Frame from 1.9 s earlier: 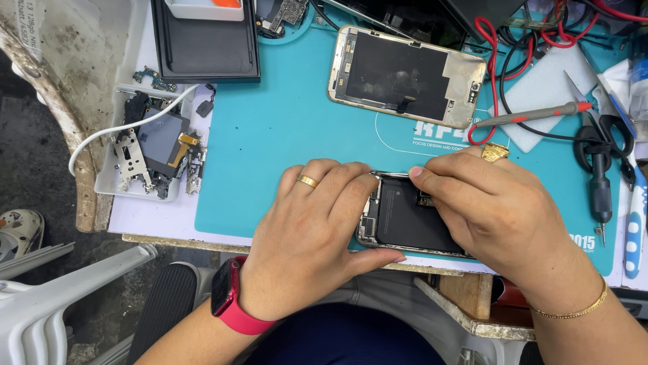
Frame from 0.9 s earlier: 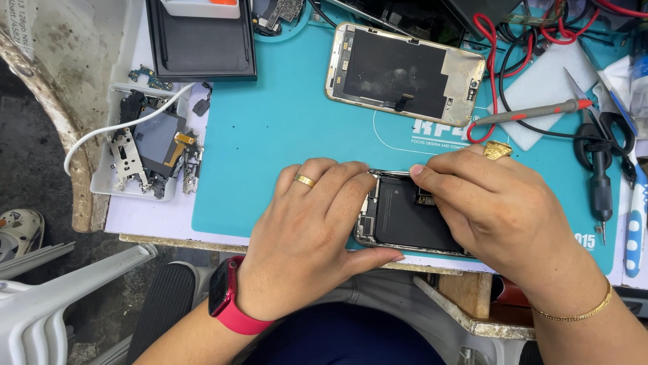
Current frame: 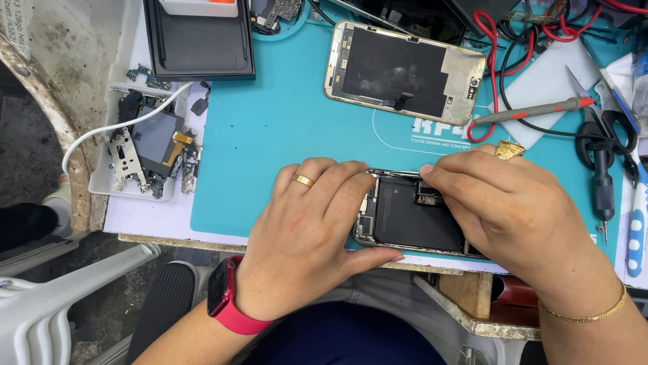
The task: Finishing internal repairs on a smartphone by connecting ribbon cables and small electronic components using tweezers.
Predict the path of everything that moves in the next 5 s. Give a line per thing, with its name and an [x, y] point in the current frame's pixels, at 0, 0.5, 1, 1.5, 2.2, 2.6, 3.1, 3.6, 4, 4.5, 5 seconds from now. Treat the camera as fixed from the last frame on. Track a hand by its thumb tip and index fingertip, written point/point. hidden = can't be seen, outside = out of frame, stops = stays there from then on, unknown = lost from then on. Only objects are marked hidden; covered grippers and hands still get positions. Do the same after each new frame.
curved metal tweezers: [415, 173] [418, 174] [436, 175] [438, 176] [467, 178] [473, 181] [529, 152] [529, 170] [541, 197] [538, 190] [534, 189]
left hand: [406, 256]/[368, 183] [406, 257]/[369, 183] [404, 256]/[369, 182] [409, 256]/[369, 183] [409, 255]/[368, 183] [410, 252]/[370, 183] [416, 266]/[390, 177] [414, 257]/[382, 170] stops
right hand: [444, 180]/[429, 175] [446, 180]/[431, 176] [469, 186]/[450, 177] [471, 188]/[454, 176] [496, 183]/[481, 181] [500, 188]/[486, 182] [518, 148]/[516, 148] [513, 173]/[514, 165] [521, 196]/[531, 198] [520, 191]/[519, 195] [520, 187]/[518, 195]

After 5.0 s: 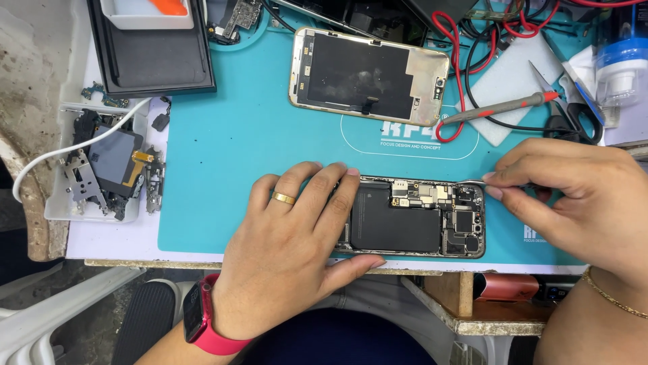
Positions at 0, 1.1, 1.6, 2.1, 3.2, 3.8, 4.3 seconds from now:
curved metal tweezers: [506, 186] [517, 185] [487, 184] [512, 148] [396, 169] [372, 183] [366, 184]
left hand: [386, 259]/[353, 174] [386, 260]/[354, 175] [387, 258]/[357, 174] [380, 259]/[388, 190] [295, 204]/[302, 196] [322, 205]/[319, 193] [324, 204]/[321, 195]
right hand: [492, 184]/[491, 191] [508, 183]/[503, 190] [486, 187]/[480, 187] [493, 143]/[493, 136] [393, 176]/[389, 165] [388, 186]/[381, 180] [391, 191]/[379, 186]

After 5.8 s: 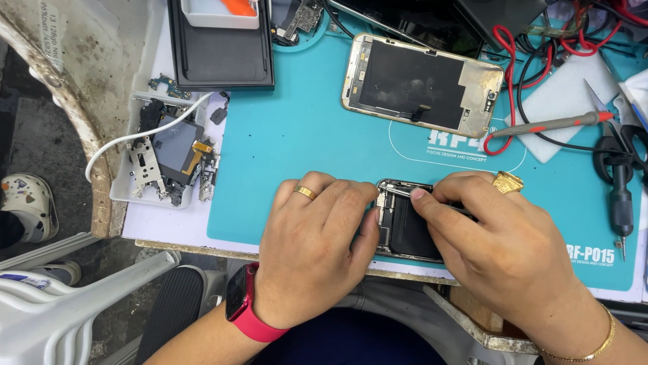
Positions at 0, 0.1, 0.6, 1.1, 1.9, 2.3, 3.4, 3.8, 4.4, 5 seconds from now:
curved metal tweezers: [406, 193] [407, 192] [418, 191] [417, 191] [408, 191] [416, 194] [408, 192] [409, 197] [412, 209] [415, 191]
left hand: [370, 207]/[372, 200] [370, 207]/[371, 199] [371, 208]/[371, 200] [371, 209]/[371, 199] [371, 207]/[372, 198] [370, 208]/[372, 200] [371, 208]/[372, 199] [371, 208]/[372, 200] [355, 207]/[382, 211] [413, 352]/[395, 344]
right hand: [436, 201]/[419, 196] [439, 200]/[420, 194] [446, 202]/[431, 195] [444, 201]/[431, 193] [431, 195]/[420, 192] [436, 195]/[424, 192] [430, 194]/[420, 190] [437, 197]/[417, 194] [439, 206]/[416, 203] [444, 187]/[429, 185]

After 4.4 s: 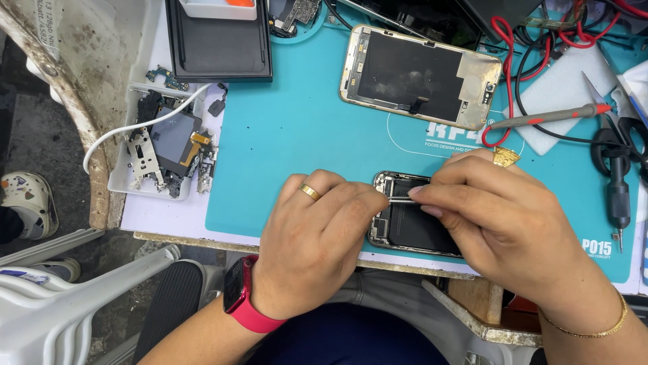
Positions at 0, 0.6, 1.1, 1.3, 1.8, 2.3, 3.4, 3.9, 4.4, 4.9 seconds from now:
curved metal tweezers: [409, 201] [412, 183] [412, 176] [411, 176] [408, 175] [413, 178] [405, 179] [414, 177] [414, 176] [403, 177]
left hand: [353, 198]/[379, 202] [410, 343]/[392, 335] [352, 205]/[371, 187] [355, 202]/[369, 193] [364, 204]/[371, 193] [355, 203]/[371, 193] [370, 207]/[373, 187] stops
right hand: [436, 197]/[414, 194] [442, 179]/[426, 177] [444, 173]/[426, 171] [449, 170]/[426, 172] [438, 172]/[420, 169] [442, 173]/[422, 174] [442, 178]/[421, 180] [447, 182]/[429, 178] [437, 180]/[426, 174] [430, 184]/[415, 175]

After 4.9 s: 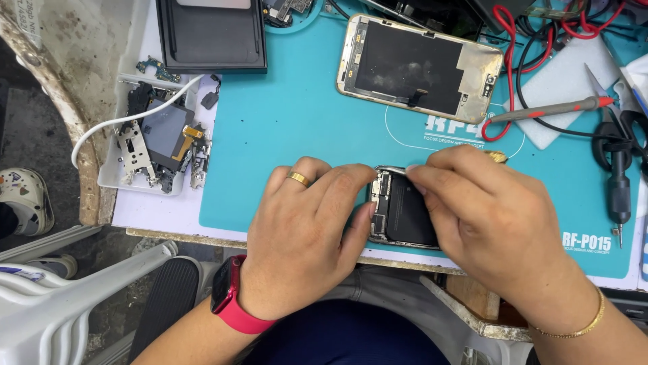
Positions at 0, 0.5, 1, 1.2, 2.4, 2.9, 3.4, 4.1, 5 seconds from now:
right hand: [429, 179]/[414, 170] [429, 183]/[411, 176] [423, 187]/[410, 180] [419, 190]/[409, 180] [436, 181]/[420, 174] [435, 183]/[417, 175] [437, 176]/[424, 175] [439, 174]/[420, 171] [433, 184]/[417, 181]

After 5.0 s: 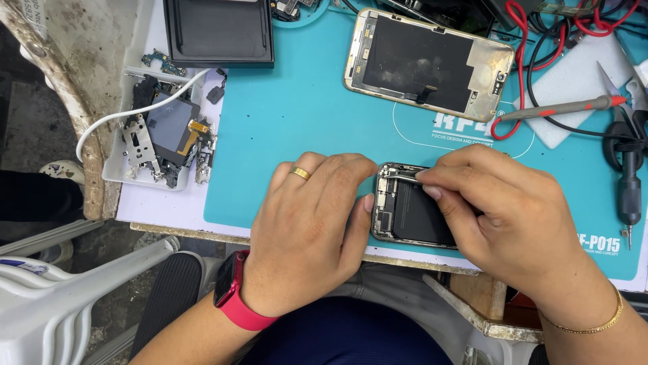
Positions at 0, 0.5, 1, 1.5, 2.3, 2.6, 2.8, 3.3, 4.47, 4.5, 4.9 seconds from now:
curved metal tweezers: [413, 180] [411, 170] [417, 170] [405, 178] [404, 206] [425, 174] [422, 173] [411, 172] [404, 187] [404, 183] [409, 177]
right hand: [439, 182]/[423, 179] [434, 169]/[425, 167] [448, 176]/[432, 170] [425, 185]/[416, 176] [430, 206]/[415, 200] [443, 176]/[435, 169] [441, 175]/[433, 169] [431, 176]/[424, 168] [422, 190]/[414, 183] [422, 188]/[414, 180] [427, 182]/[417, 172]

